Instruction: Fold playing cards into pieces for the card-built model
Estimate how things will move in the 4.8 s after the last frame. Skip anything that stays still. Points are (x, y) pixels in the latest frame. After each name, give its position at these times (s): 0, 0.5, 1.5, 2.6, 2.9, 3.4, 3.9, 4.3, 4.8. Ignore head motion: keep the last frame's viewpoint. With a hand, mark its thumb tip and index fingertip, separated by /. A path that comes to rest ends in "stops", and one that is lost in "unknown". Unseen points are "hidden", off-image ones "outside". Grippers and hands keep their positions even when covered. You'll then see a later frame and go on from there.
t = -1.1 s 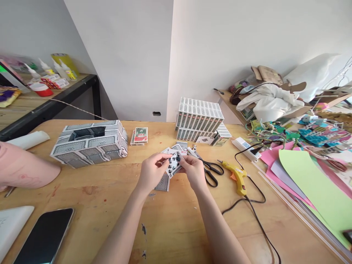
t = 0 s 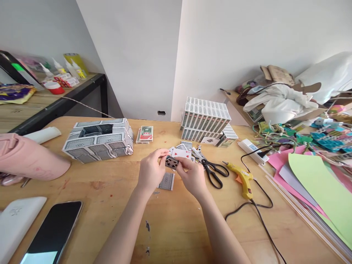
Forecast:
interlocked playing cards with spade face: (172, 162) (175, 159) (169, 160) (177, 157) (179, 159) (178, 161) (177, 161) (177, 163) (178, 164)
left hand: (165, 157)/(169, 153) (167, 158)/(168, 145) (163, 161)/(169, 151) (164, 155)/(165, 155) (177, 167)/(174, 163) (174, 170)/(172, 170) (171, 170)/(173, 170) (171, 171)/(173, 170) (174, 172)/(175, 173)
right hand: (180, 165)/(173, 160) (184, 158)/(179, 156) (177, 161)/(177, 163) (190, 153)/(185, 152) (187, 155)/(182, 154) (184, 156)/(179, 153) (180, 159)/(174, 153) (180, 160)/(174, 156) (180, 162)/(178, 160)

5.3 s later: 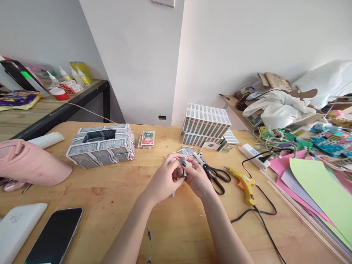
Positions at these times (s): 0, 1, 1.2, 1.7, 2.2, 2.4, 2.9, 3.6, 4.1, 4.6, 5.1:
interlocked playing cards with spade face: (181, 167) (188, 170) hidden (180, 167) (177, 165) (177, 165) (176, 163) (177, 164) (182, 171) (182, 173) (178, 173)
left hand: (182, 177)/(182, 176) (178, 176)/(178, 157) (180, 179)/(181, 158) (177, 170)/(175, 155) (174, 169)/(177, 155) (175, 170)/(177, 155) (174, 169)/(176, 153) (178, 169)/(177, 152) (181, 165)/(179, 173) (179, 164)/(175, 175) (177, 164)/(176, 175)
right hand: (185, 164)/(185, 160) (181, 174)/(184, 153) (182, 174)/(185, 152) (183, 166)/(182, 152) (181, 164)/(176, 164) (181, 164)/(177, 166) (180, 165)/(176, 160) (180, 165)/(181, 170) (188, 159)/(188, 173) (186, 162)/(190, 178) (186, 163)/(189, 180)

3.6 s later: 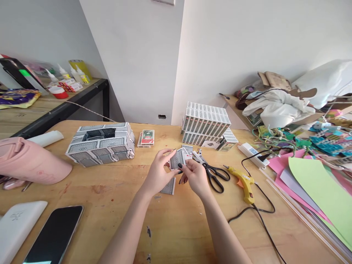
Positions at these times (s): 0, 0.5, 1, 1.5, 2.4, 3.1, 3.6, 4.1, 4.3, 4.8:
interlocked playing cards with spade face: (177, 161) (181, 167) (182, 169) (178, 170) (151, 166) (149, 172) stops
folded card square with patterned back: (169, 187) (169, 187) (169, 187) (169, 187) (169, 187) (170, 191) (171, 194) (163, 213) stops
red hearts playing card: (186, 156) (186, 156) (186, 156) (186, 156) (177, 159) (205, 156) (210, 156) (198, 159) (184, 158) (184, 158)
strip of joined playing cards: hidden hidden hidden hidden (172, 167) (187, 166) (186, 163) (172, 154) (173, 154) (175, 160)
left hand: (177, 168)/(177, 151) (181, 164)/(179, 171) (178, 162)/(175, 173) (176, 162)/(176, 174) (164, 163)/(163, 158) (182, 171)/(186, 167) (183, 170)/(186, 170) (165, 157)/(166, 155) (167, 159)/(167, 157) (178, 167)/(177, 158)
right hand: (180, 164)/(180, 168) (188, 157)/(188, 172) (186, 160)/(190, 176) (185, 161)/(188, 179) (182, 163)/(186, 150) (209, 154)/(206, 161) (213, 156)/(207, 161) (197, 157)/(197, 155) (189, 158)/(192, 153) (180, 161)/(182, 151)

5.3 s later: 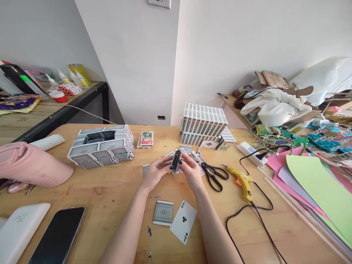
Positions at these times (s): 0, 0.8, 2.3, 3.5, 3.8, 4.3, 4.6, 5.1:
strip of joined playing cards: (175, 161) (171, 158) (154, 154) (169, 160) (176, 152) (169, 168) (169, 166) (168, 169)
single playing card with patterned back: hidden (185, 162) (179, 170) (178, 174) stops
left hand: (174, 166)/(175, 157) (155, 157)/(154, 156) (144, 154)/(141, 150) (153, 157)/(152, 154) (153, 153)/(158, 150) (163, 162)/(168, 157) (173, 168)/(174, 160) (171, 172)/(173, 163)
right hand: (180, 161)/(179, 153) (183, 160)/(188, 157) (185, 158)/(184, 155) (188, 161)/(187, 159) (180, 163)/(180, 163) (172, 174)/(171, 160) (173, 167)/(178, 150) (176, 166)/(177, 150)

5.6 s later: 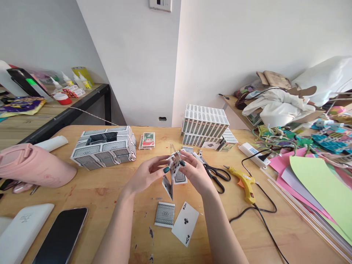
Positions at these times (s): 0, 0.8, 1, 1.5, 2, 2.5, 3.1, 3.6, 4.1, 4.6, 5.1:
strip of joined playing cards: (172, 173) (171, 173) (173, 174) (182, 178) (175, 169) (172, 171) (173, 170) (173, 172) (171, 165) (174, 165) (176, 163)
left hand: (168, 169)/(172, 157) (155, 158)/(157, 150) (159, 160)/(163, 152) (174, 165)/(171, 153) (169, 167)/(167, 147) (161, 181)/(159, 145) (160, 188)/(155, 144) (161, 192)/(157, 144) (166, 181)/(159, 141) (174, 183)/(169, 148) (176, 173)/(176, 146)
right hand: (182, 162)/(180, 152) (196, 153)/(194, 148) (192, 154)/(191, 150) (185, 155)/(183, 154) (184, 169)/(187, 148) (179, 186)/(187, 149) (180, 189)/(189, 151) (186, 192)/(189, 152) (183, 180)/(187, 145) (181, 170)/(171, 153) (179, 169)/(172, 149)

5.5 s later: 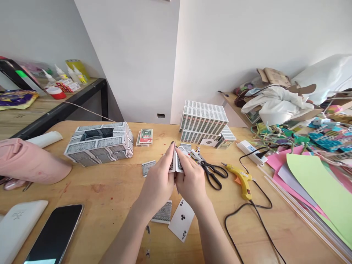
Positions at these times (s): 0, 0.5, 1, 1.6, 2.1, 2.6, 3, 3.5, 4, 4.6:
strip of joined playing cards: (175, 161) (175, 162) (176, 173) (177, 188) (173, 186) (174, 178) (173, 181) (174, 180) (174, 175) (170, 154)
left hand: (172, 166)/(176, 142) (171, 167)/(178, 146) (166, 170)/(176, 153) (171, 170)/(177, 160) (160, 162)/(169, 154) (160, 172)/(167, 178) (158, 174)/(168, 177) (161, 171)/(171, 172) (162, 167)/(173, 161) (166, 157)/(170, 137)
right hand: (180, 165)/(172, 146) (181, 168)/(172, 150) (185, 172)/(173, 154) (178, 170)/(173, 159) (179, 163)/(168, 162) (180, 168)/(176, 174) (182, 171)/(177, 177) (183, 170)/(178, 176) (183, 166)/(176, 169) (176, 155)/(170, 142)

